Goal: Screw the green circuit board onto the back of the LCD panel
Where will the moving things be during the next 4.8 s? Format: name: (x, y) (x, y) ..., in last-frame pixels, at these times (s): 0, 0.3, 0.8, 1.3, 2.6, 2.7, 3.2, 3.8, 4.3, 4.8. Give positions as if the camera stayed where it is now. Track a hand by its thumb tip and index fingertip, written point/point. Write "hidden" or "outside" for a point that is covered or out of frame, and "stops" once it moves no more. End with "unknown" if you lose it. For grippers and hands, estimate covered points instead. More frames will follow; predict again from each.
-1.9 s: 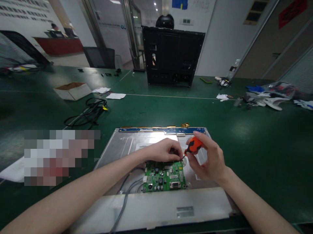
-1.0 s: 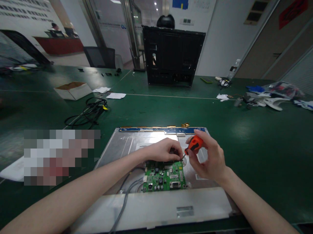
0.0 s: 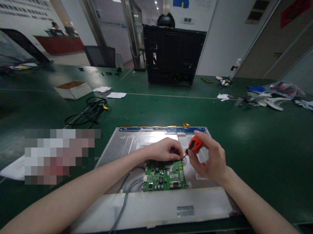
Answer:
orange and black screwdriver: (194, 145) (194, 146) (194, 145) (194, 145) (190, 141) (186, 144) (193, 146) (194, 143) (189, 144) (192, 146)
right hand: (192, 150)/(196, 133) (190, 150)/(196, 133) (192, 151)/(194, 133) (191, 150)/(195, 132) (179, 138)/(191, 145) (178, 140)/(187, 146) (183, 151)/(188, 148) (195, 144)/(192, 144) (196, 148)/(187, 143) (195, 151)/(189, 146)

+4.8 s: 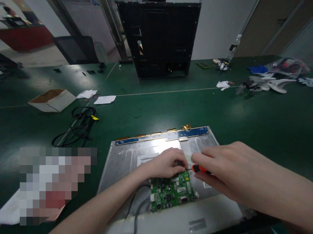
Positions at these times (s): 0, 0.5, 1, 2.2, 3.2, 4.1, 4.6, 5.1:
right hand: (204, 173)/(196, 171) (199, 180)/(199, 176) (198, 178)/(199, 175) (196, 177)/(195, 174) (201, 178)/(195, 171) (198, 172)/(195, 170) (196, 177)/(199, 172) (195, 178)/(195, 170)

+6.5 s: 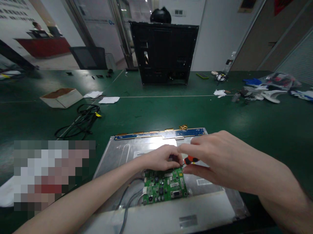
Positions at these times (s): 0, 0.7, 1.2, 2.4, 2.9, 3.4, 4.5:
right hand: (187, 165)/(179, 158) (187, 164)/(183, 158) (187, 166)/(184, 159) (189, 164)/(186, 160) (192, 161)/(190, 160) (191, 159)/(188, 158) (189, 163)/(182, 158)

